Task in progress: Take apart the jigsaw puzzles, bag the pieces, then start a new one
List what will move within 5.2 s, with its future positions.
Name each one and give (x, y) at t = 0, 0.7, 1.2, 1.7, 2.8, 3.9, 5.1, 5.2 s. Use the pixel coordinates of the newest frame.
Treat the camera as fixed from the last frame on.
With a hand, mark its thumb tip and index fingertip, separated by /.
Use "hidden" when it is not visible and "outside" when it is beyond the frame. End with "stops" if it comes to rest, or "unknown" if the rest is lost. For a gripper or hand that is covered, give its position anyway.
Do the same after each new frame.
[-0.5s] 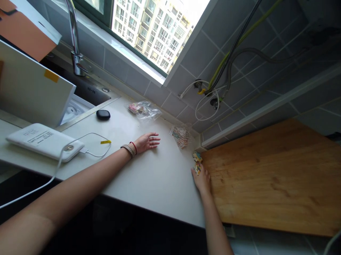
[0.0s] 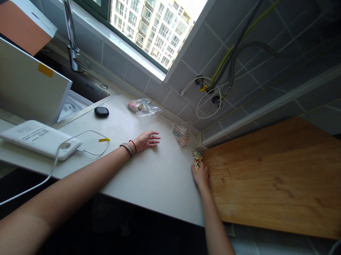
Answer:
orange stack of puzzle pieces: (197, 163) (173, 161) (158, 151) stops
small multicolored stack of puzzle pieces: (197, 154) (197, 154) (197, 154) (197, 155) (197, 155) (174, 145) (173, 148) (174, 148)
left hand: (157, 132)/(158, 134) (161, 134)/(159, 135) (162, 135)/(165, 141) (163, 138)/(163, 147) (164, 138)/(162, 149) (163, 133)/(162, 143) (164, 137)/(162, 147) (164, 137)/(162, 147)
right hand: (194, 165)/(200, 161) (170, 162)/(172, 153) (154, 162)/(162, 142) (192, 153)/(195, 150) (192, 154)/(194, 150) (169, 147)/(169, 142) (170, 151)/(174, 151) (172, 151)/(175, 149)

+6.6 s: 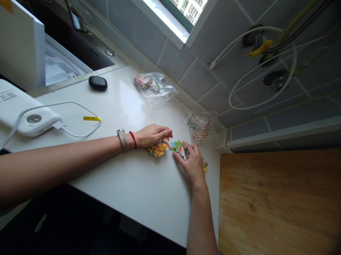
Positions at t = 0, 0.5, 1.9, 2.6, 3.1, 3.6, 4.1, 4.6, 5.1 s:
orange stack of puzzle pieces: (159, 147) (155, 127) stops
green puzzle piece with cream edge: (178, 146) (175, 152) (171, 150) (188, 147) (183, 147) (187, 147) stops
pastel puzzle piece with red patch: hidden (176, 171) (176, 171) (176, 171) (176, 171) (176, 171) (177, 173) (177, 165) (176, 161)
green and pale blue puzzle piece: hidden hidden hidden (173, 154) (172, 153) (173, 152) (170, 153) (168, 154) (166, 153)
left hand: (173, 131)/(171, 140) (173, 148)/(173, 147) (173, 150)/(181, 149) (167, 155)/(173, 157) (168, 157)/(173, 158) (168, 158)/(174, 159) (169, 160)/(175, 151) (169, 150)/(178, 147) (161, 150)/(178, 145)
right hand: (175, 152)/(182, 142) (178, 150)/(182, 150) (171, 155)/(171, 148) (186, 148)/(186, 144) (181, 149)/(182, 143) (184, 148)/(186, 143) (174, 165)/(183, 163) (175, 170)/(177, 160) (175, 165)/(176, 156)

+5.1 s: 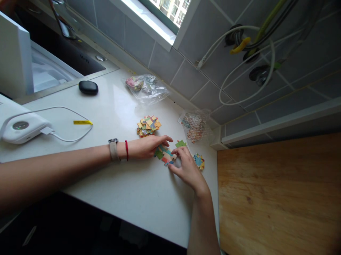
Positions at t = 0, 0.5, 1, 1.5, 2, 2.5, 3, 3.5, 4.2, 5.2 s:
blue and yellow puzzle piece: hidden hidden hidden hidden (199, 160) (169, 164) (178, 164) (178, 166) (176, 168) (179, 169)
left hand: (155, 150)/(172, 143) (160, 155)/(174, 145) (166, 158)/(170, 155) (166, 159)/(170, 155) (166, 161)/(168, 155) (165, 159)/(167, 155) (164, 163)/(175, 158) (164, 163)/(169, 161) (165, 166)/(168, 160) (164, 166)/(169, 161)
right hand: (171, 164)/(171, 155) (168, 164)/(169, 148) (166, 157)/(168, 145) (188, 148)/(191, 142) (194, 160)/(200, 151) (163, 171)/(168, 153) (177, 157)/(181, 157) (182, 155)/(182, 156) (177, 158)/(178, 156) (181, 159)/(180, 156)

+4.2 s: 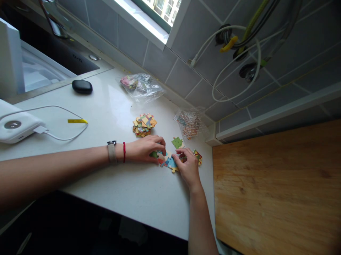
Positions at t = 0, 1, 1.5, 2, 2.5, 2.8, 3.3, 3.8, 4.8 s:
small multicolored stack of puzzle pieces: (198, 157) (198, 157) (198, 157) (198, 157) (197, 156) (197, 155) (201, 158) (201, 158) (201, 171)
blue and yellow puzzle piece: (172, 164) (175, 164) (177, 179) stops
left hand: (161, 162)/(165, 156) (160, 162)/(165, 157) (162, 166)/(165, 158) (162, 164)/(172, 151) (161, 162)/(169, 153) (161, 163)/(168, 155) stops
right hand: (174, 154)/(174, 152) (177, 155)/(176, 152) (177, 152)/(176, 154) (211, 149)/(204, 150) (193, 152)/(198, 147) (192, 154)/(195, 149) (198, 153)/(203, 151) (192, 155)/(198, 155) (197, 150)/(198, 151)

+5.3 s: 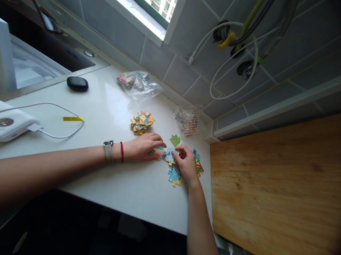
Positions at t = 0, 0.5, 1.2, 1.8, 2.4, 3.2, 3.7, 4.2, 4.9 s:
blue and yellow puzzle piece: (175, 176) (175, 176) (175, 176) (175, 176) (167, 171) (163, 173) stops
light blue puzzle piece: (170, 156) (171, 156) (182, 164) (181, 184) (178, 184) (176, 173) (177, 171) (178, 172) (174, 171)
left hand: (160, 156)/(166, 149) (161, 156)/(165, 151) (161, 153)/(164, 150) (160, 152)/(166, 148) (158, 171)/(166, 167) (157, 174)/(164, 167) (157, 172)/(164, 167) (158, 166)/(164, 168) (160, 167)/(162, 170)
right hand: (173, 151)/(175, 150) (172, 151)/(174, 151) (181, 152)/(178, 153) (172, 176)/(177, 173) (171, 168)/(174, 169) (176, 164)/(179, 161) (176, 162)/(180, 161) (181, 163)/(183, 165) (178, 162)/(179, 163)

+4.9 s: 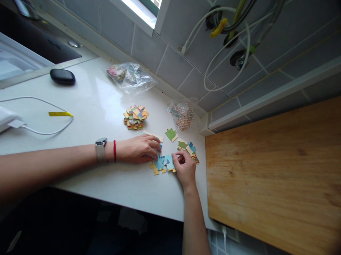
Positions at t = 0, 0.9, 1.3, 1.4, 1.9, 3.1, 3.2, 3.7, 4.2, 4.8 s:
pastel puzzle piece with red patch: (160, 142) (160, 142) (160, 142) (160, 142) (160, 142) (159, 141) (159, 140) (158, 136) stops
blue puzzle piece with cream edge: (191, 148) (191, 148) (191, 148) (191, 148) (191, 148) (194, 150) (194, 150) (201, 147) (168, 149) (163, 151)
left hand: (155, 159)/(158, 162) (155, 159)/(158, 161) (154, 159)/(158, 161) (155, 159)/(158, 161) (154, 159)/(157, 161) (156, 152)/(158, 156) (155, 151)/(157, 154) (155, 149)/(157, 152) (160, 150)/(164, 144) (158, 154)/(160, 151)
right hand: (173, 154)/(175, 156) (166, 159)/(170, 157) (170, 156)/(171, 158) stops

